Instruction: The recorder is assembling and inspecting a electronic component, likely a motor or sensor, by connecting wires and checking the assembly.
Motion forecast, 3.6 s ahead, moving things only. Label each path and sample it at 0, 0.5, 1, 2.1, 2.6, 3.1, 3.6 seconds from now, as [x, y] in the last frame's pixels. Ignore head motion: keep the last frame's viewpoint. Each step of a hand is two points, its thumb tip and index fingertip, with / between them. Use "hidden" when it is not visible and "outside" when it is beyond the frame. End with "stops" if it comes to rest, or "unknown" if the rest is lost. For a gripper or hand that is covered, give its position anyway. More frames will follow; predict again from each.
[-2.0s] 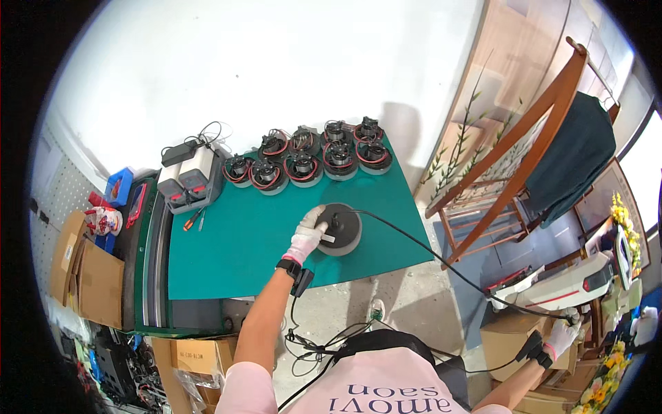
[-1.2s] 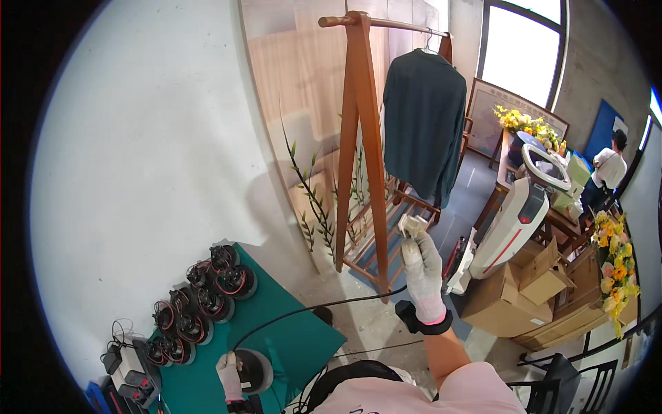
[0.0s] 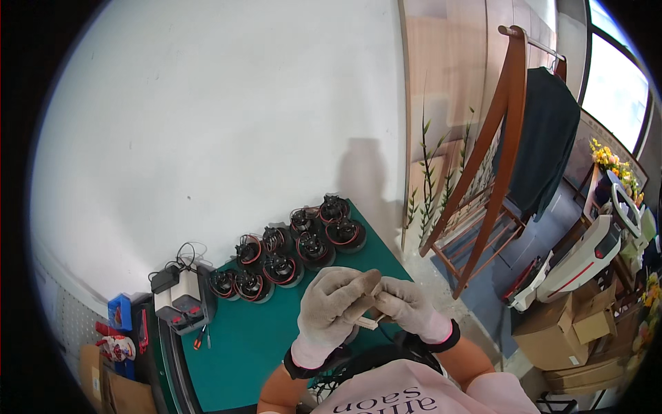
black motor cable with white connectors: [372, 314] [386, 325] [383, 321] [395, 316] [387, 309] [391, 317] [398, 315]
left hand: [379, 304]/[375, 280] [389, 312]/[390, 287] [387, 315]/[385, 291] [396, 317]/[392, 285] [394, 310]/[384, 289] [404, 329]/[389, 304] [399, 314]/[397, 301]
right hand: [379, 297]/[363, 301] [385, 303]/[368, 311] [391, 310]/[375, 314] [403, 317]/[389, 319] [396, 311]/[384, 303] [401, 321]/[387, 315] [404, 323]/[397, 313]

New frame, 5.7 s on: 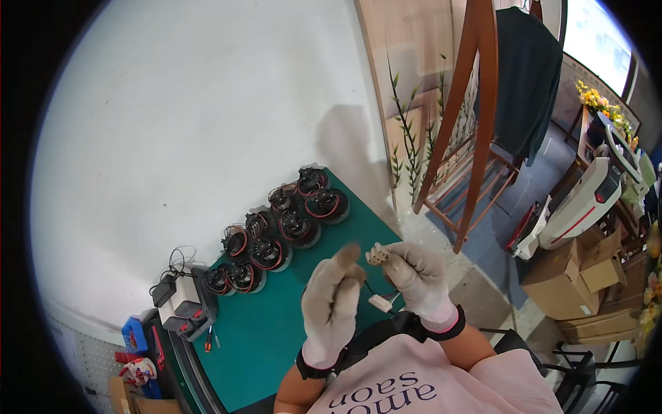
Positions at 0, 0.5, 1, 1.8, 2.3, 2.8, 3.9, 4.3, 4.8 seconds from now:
black motor cable with white connectors: [385, 290] [394, 289] [393, 289] [392, 288] [409, 278] [456, 258] [420, 294] [449, 290] [459, 292]
left hand: [358, 283]/[354, 256] [390, 296]/[379, 289] [376, 285]/[386, 296] [376, 277]/[387, 291] [409, 276]/[401, 283] [453, 282]/[440, 272] [303, 293]/[300, 285] [321, 276]/[325, 280] [323, 276]/[325, 273]
right hand: [388, 263]/[373, 254] [395, 259]/[382, 248] [390, 259]/[378, 250] [388, 255]/[376, 250] [406, 240]/[395, 240] [472, 215]/[455, 207] [564, 224]/[562, 214] [620, 280]/[625, 266] [627, 306]/[627, 294]

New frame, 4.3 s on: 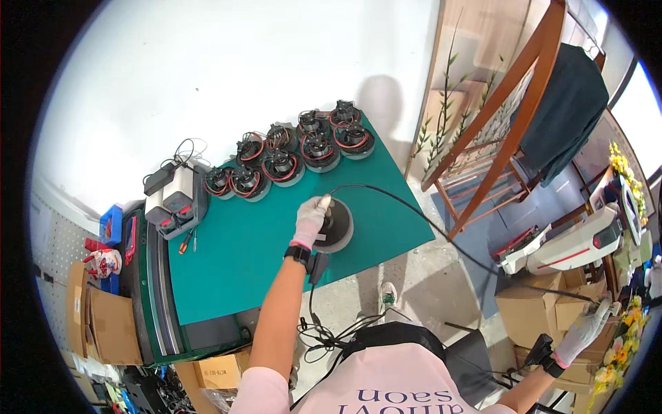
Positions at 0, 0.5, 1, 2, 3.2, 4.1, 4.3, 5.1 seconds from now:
black motor cable with white connectors: [453, 243] [463, 247] [483, 246] [494, 262] [545, 214] [578, 236] [573, 239] [501, 296]
left hand: [329, 198]/[331, 204] [331, 198]/[334, 197] [352, 188]/[349, 192] [431, 222]/[410, 230] [518, 215]/[508, 212] [572, 234]/[561, 233] [569, 238]/[558, 238] [501, 307]/[489, 292]
right hand: [602, 303]/[609, 295] [602, 332]/[605, 320] [608, 334]/[610, 326] [592, 348]/[593, 341] [600, 262]/[598, 260] [612, 257]/[603, 252] [605, 259]/[599, 251] [556, 296]/[546, 278]

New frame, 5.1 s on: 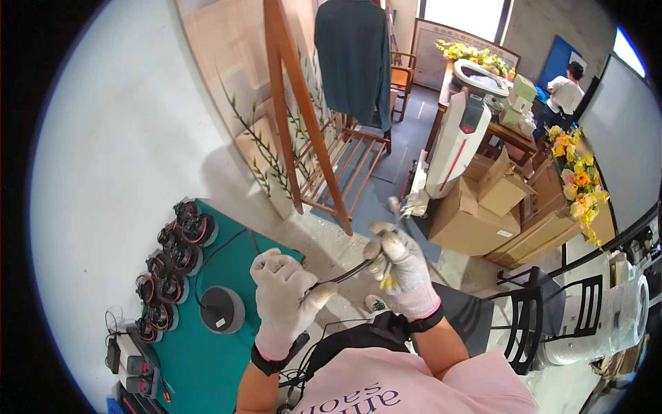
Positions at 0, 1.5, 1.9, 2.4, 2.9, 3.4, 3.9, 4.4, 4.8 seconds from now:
black motor cable with white connectors: [326, 283] [184, 213] [200, 267] [198, 263] [189, 270] [205, 272] [216, 269] [218, 290] [212, 283]
left hand: [336, 290]/[311, 287] [195, 291]/[201, 293] [199, 293]/[205, 294] [201, 289]/[207, 287] [200, 293]/[211, 294] [202, 293]/[213, 297] [204, 292]/[212, 294] [209, 285]/[216, 289] [208, 287]/[216, 285]
right hand: [390, 237]/[374, 227] [293, 143]/[282, 144] [222, 186]/[227, 188] [149, 214]/[157, 226] [186, 185]/[187, 195] [236, 174]/[235, 179] [272, 231]/[273, 230] [219, 321]/[226, 322] [199, 279]/[201, 280]

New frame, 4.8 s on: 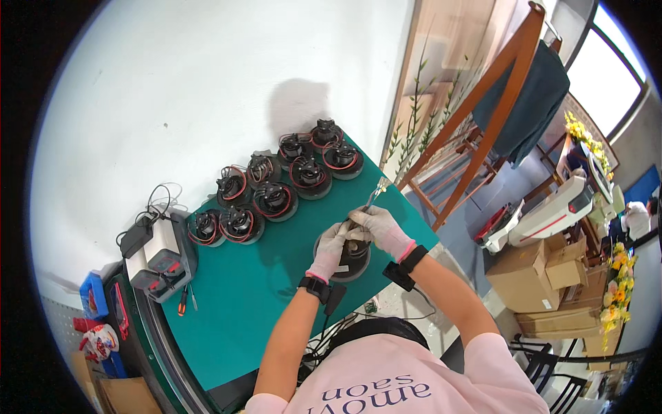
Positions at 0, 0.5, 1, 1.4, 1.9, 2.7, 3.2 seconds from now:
right hand: [354, 214]/[352, 216] [364, 194]/[367, 200] [364, 225]/[349, 210] [358, 224]/[348, 216] [361, 224]/[353, 226] [362, 229]/[352, 224] [368, 218]/[356, 227]

